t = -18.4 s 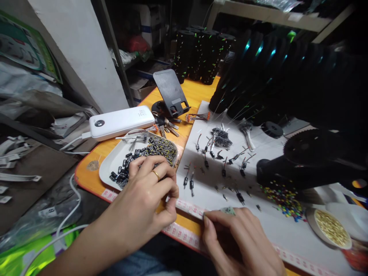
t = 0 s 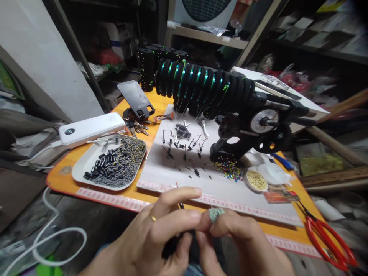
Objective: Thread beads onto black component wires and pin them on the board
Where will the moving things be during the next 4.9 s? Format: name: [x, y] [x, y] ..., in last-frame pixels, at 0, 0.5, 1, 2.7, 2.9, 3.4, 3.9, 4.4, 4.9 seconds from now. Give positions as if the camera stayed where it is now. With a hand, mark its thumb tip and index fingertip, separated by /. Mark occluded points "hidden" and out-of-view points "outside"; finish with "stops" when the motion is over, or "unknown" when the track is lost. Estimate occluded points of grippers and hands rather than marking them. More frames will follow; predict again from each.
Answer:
black component with thin wire: [181, 205] [170, 191] [162, 190] [168, 185] [170, 186] [164, 181] hidden hidden hidden
left hand: [179, 230]/[195, 215] [178, 216]/[194, 227] [170, 216]/[179, 229] [179, 207]/[186, 216] [178, 199]/[176, 211] [173, 194]/[172, 205] [167, 195]/[173, 200] [165, 193]/[169, 204] [173, 196]/[162, 199]

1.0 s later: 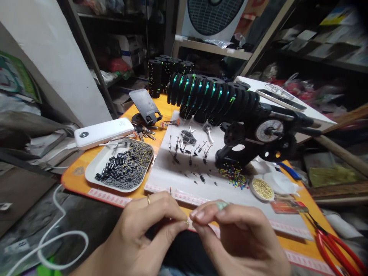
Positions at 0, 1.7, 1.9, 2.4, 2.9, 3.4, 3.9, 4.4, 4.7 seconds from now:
black component with thin wire: [171, 194] [176, 190] [178, 190] [173, 185] hidden hidden hidden [170, 185] [166, 186]
left hand: [178, 219]/[188, 231] [187, 211]/[194, 220] [186, 203]/[185, 214] [181, 198]/[181, 209] [175, 199]/[181, 204] [173, 197]/[177, 208] [181, 199]/[171, 202] [176, 203]/[175, 206] [174, 203]/[172, 206]

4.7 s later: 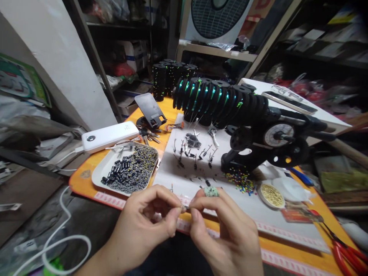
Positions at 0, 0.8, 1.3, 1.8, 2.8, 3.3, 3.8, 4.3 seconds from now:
black component with thin wire: [173, 192] [179, 196] [179, 196] [178, 201] [171, 196] [163, 181] stops
left hand: [181, 209]/[179, 213] [181, 216]/[183, 222] [188, 220]/[181, 231] [181, 220]/[179, 225] [172, 215]/[184, 202] [160, 188]/[165, 194] [154, 188]/[157, 194] [154, 187]/[157, 194]
right hand: [195, 210]/[192, 215] [192, 217]/[190, 226] [186, 224]/[184, 234] [190, 225]/[186, 223] [192, 212]/[189, 220] [181, 198]/[178, 200] [175, 200]/[174, 200] [180, 202]/[177, 203]

